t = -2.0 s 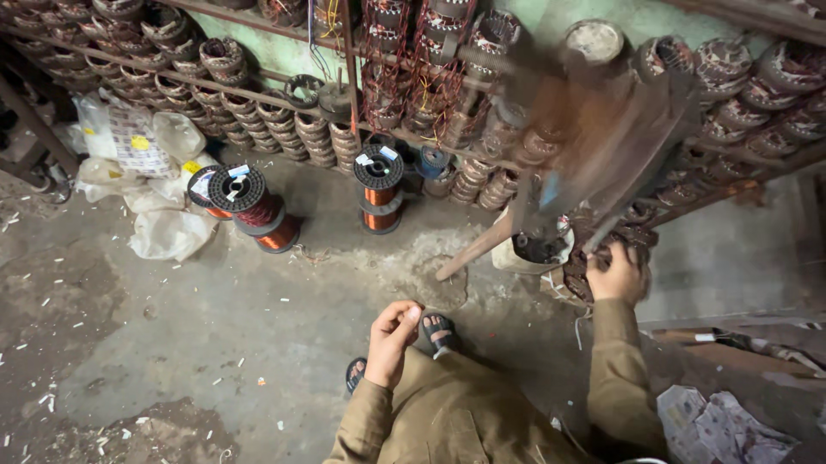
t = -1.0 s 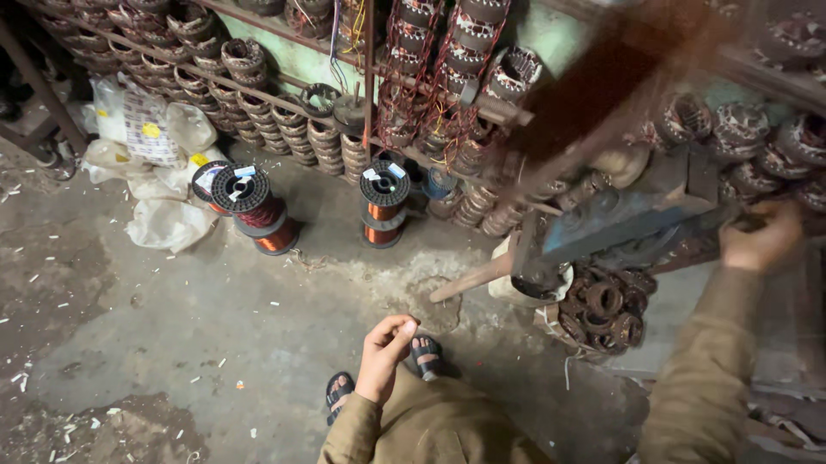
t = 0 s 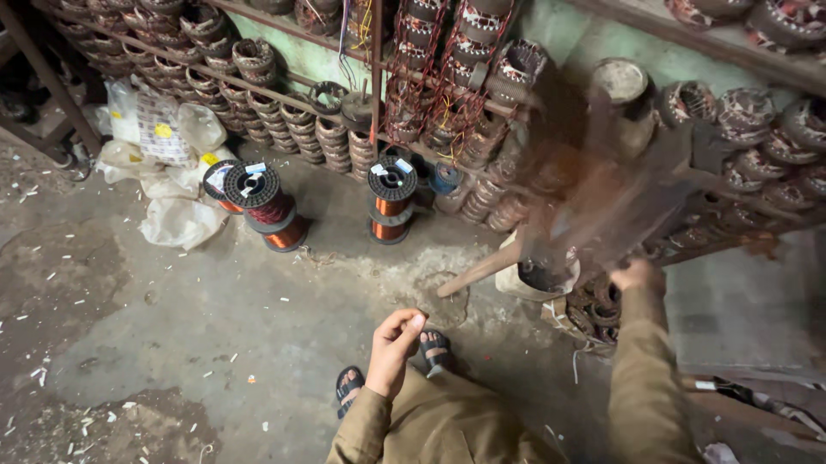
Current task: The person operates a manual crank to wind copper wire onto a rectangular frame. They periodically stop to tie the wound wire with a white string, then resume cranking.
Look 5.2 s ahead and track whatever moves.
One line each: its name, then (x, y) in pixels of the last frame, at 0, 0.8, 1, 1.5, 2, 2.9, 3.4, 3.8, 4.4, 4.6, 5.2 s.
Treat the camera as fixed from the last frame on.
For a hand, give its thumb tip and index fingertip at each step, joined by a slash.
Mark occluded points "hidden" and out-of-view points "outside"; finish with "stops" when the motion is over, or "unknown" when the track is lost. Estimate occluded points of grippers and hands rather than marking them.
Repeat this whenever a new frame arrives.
metal crank handle: (622, 262) (749, 248) (740, 205) (669, 249) (609, 285) (727, 175) (600, 261) (646, 311) (740, 190) (701, 214) (607, 273)
rectangular winding frame with copper coils: (607, 180) (578, 94) (559, 115) (635, 158) (570, 145) (552, 133) (551, 156) (553, 141) (612, 77) (556, 126) (600, 72)
right hand: (596, 260)/(624, 254) (732, 251)/(749, 242) (721, 211)/(743, 198) (651, 208)/(673, 197) (599, 286)/(616, 284) (689, 186)/(709, 175) (598, 254)/(617, 239) (637, 311)/(655, 304) (713, 198)/(735, 191) (672, 192)/(692, 184) (595, 280)/(614, 274)

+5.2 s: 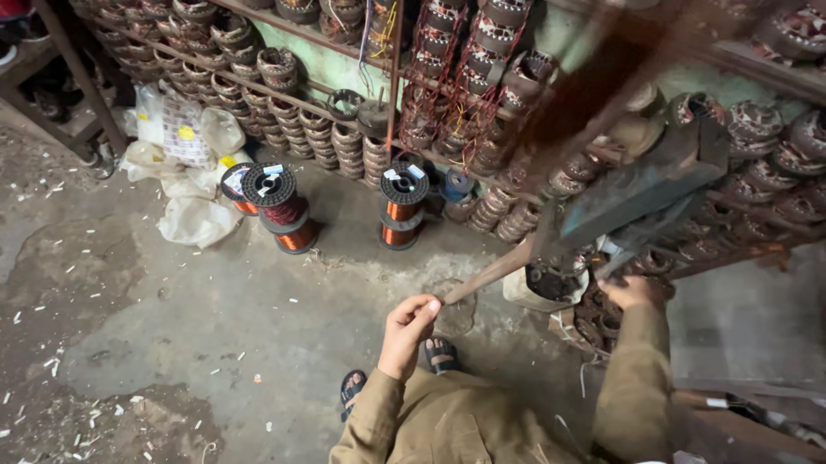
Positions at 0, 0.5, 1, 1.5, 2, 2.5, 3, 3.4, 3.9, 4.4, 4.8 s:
metal crank handle: (612, 278) (743, 269) (669, 270) (612, 272) (711, 285) (663, 267) (625, 252) (656, 308) (736, 188) (672, 251) (627, 294)
rectangular winding frame with copper coils: (607, 84) (573, 114) (579, 166) (627, 125) (569, 109) (586, 175) (609, 76) (573, 101) (617, 143) (593, 77) (551, 134)
right hand: (600, 285)/(619, 280) (731, 272)/(753, 266) (684, 204)/(712, 183) (594, 273)/(620, 254) (702, 290)/(716, 288) (699, 203)/(717, 197) (606, 238)/(627, 232) (646, 311)/(660, 311) (708, 201)/(725, 196) (625, 219)/(645, 211) (612, 298)/(631, 293)

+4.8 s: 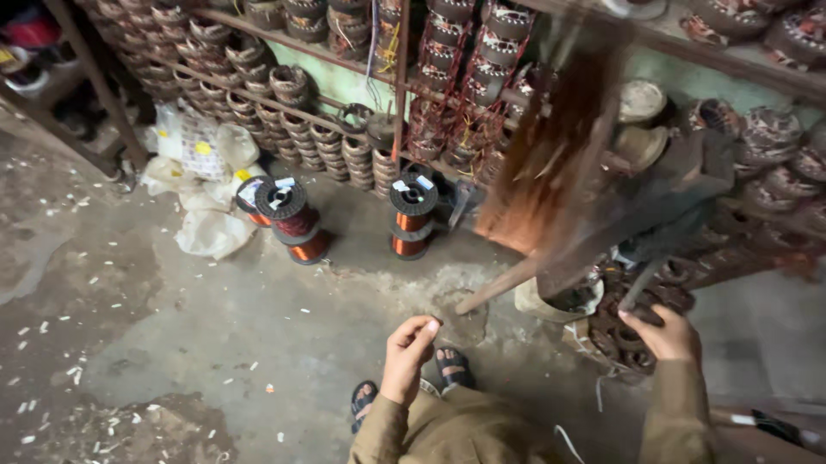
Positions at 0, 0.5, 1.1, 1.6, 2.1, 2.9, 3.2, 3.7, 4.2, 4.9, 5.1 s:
metal crank handle: (640, 312) (746, 217) (627, 288) (772, 234) hidden hidden hidden (715, 317) (693, 322) (663, 330) (748, 330)
rectangular winding frame with copper coils: (558, 148) (584, 124) (593, 95) (576, 122) (578, 120) (580, 129) (573, 121) (570, 132) (620, 186) (609, 188) (579, 120)
thin copper wire strand: (439, 321) (438, 316) (446, 315) (449, 315) (449, 312) (453, 309) (451, 311) (455, 311) (456, 314) stops
left hand: (432, 329)/(437, 327) (434, 323)/(438, 322) (439, 321)/(443, 321) (443, 318)/(447, 317) (446, 317)/(448, 316) (449, 314)/(453, 313) (446, 315)/(450, 314) (449, 315)/(453, 314) (452, 321)/(454, 318) stops
right hand: (624, 315)/(644, 310) (740, 214)/(747, 208) (601, 290)/(629, 273) (740, 238)/(756, 229) (623, 256)/(634, 253) (709, 210)/(721, 201) (637, 251)/(652, 244) (713, 325)/(731, 318) (725, 224)/(738, 199) (652, 335)/(661, 322) (744, 337)/(751, 322)

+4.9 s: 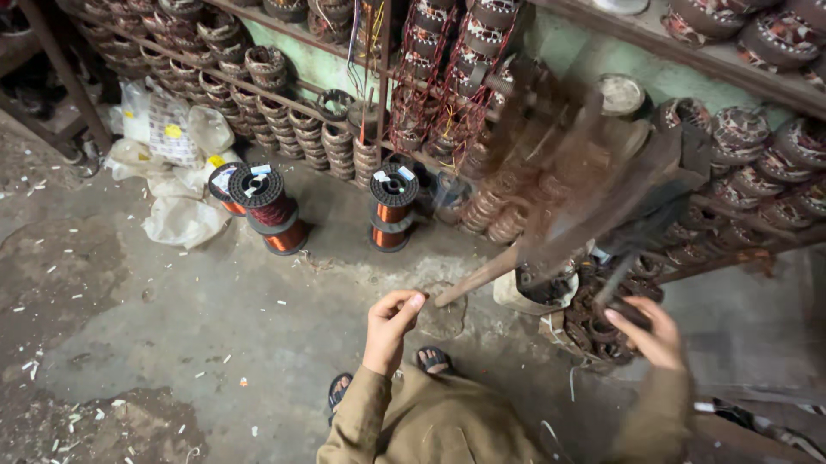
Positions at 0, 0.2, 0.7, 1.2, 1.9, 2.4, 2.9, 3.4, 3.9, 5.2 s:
metal crank handle: (622, 309) (696, 306) (713, 190) (619, 252) (684, 293) (715, 196) (618, 253) (610, 294) (708, 276) (617, 270)
rectangular winding frame with copper coils: (574, 174) (545, 106) (600, 145) (585, 120) (576, 82) (537, 137) (597, 149) (576, 79) (603, 96) (570, 164)
right hand: (612, 314)/(621, 302) (693, 313)/(699, 299) (722, 174)/(724, 174) (640, 231)/(615, 244) (731, 290)/(708, 308) (753, 180)/(728, 185) (645, 207)/(633, 224) (640, 288)/(629, 289) (750, 272)/(736, 266) (633, 242)/(609, 269)

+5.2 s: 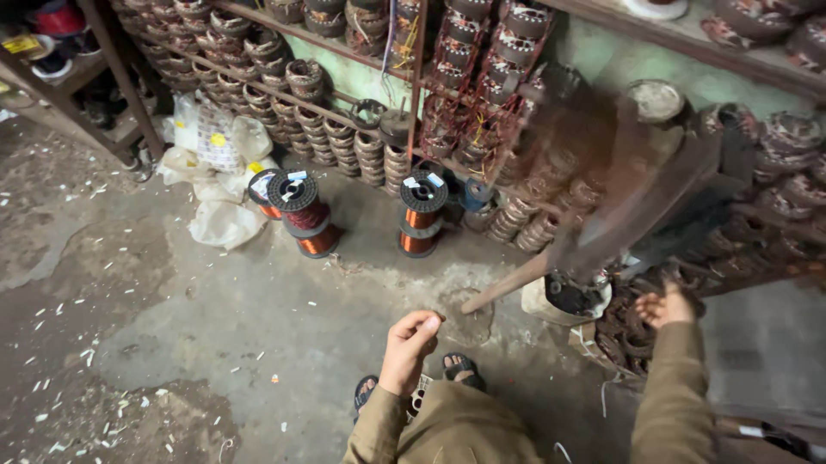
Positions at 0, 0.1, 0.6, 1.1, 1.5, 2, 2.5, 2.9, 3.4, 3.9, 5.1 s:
metal crank handle: (649, 286) (639, 300) (735, 311) (786, 194) (715, 239) (634, 289) (749, 290) (772, 200) (705, 255) (646, 305) hidden
rectangular winding frame with copper coils: (600, 174) (612, 169) (604, 85) (563, 143) (626, 165) (580, 108) (637, 171) (598, 107) (629, 126) (589, 172) (594, 88)
thin copper wire strand: (440, 317) (443, 315) (446, 307) stops
left hand: (434, 323)/(440, 321) (436, 321)/(442, 320) (441, 312)/(446, 311) stops
right hand: (668, 258)/(641, 285) (663, 276)/(638, 301) (782, 297)/(768, 311) (786, 189)/(787, 192) (688, 221)/(688, 231) (645, 285)/(643, 294) (808, 288)/(770, 300) (816, 180)/(806, 189) (672, 215)/(669, 234) (675, 295)/(668, 311) (682, 210)/(678, 226)

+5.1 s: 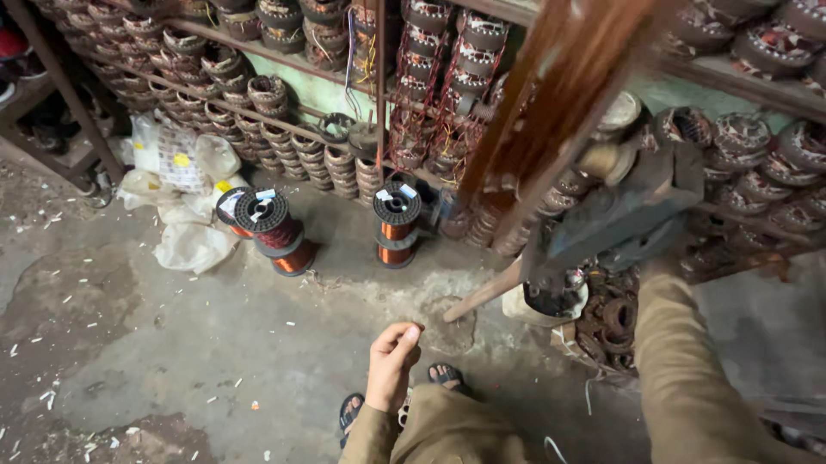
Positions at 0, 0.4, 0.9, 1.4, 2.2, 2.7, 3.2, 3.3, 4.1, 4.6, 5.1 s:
metal crank handle: hidden (604, 287) (702, 308) (720, 185) (610, 284) (698, 306) (727, 201) (712, 214) (615, 301) (699, 312) (731, 229)
rectangular winding frame with copper coils: (555, 103) (581, 179) (534, 151) (593, 142) (542, 174) (569, 96) (559, 101) (555, 112) (537, 160) (533, 166) (539, 129)
right hand: (646, 218)/(644, 233) (610, 279)/(606, 298) (777, 288)/(748, 304) (735, 174)/(734, 193) (628, 273)/(613, 296) (732, 302)/(757, 303) (756, 179)/(760, 168) (743, 173)/(745, 164) (637, 286)/(618, 288) (751, 316)/(730, 309) (788, 195)/(772, 191)

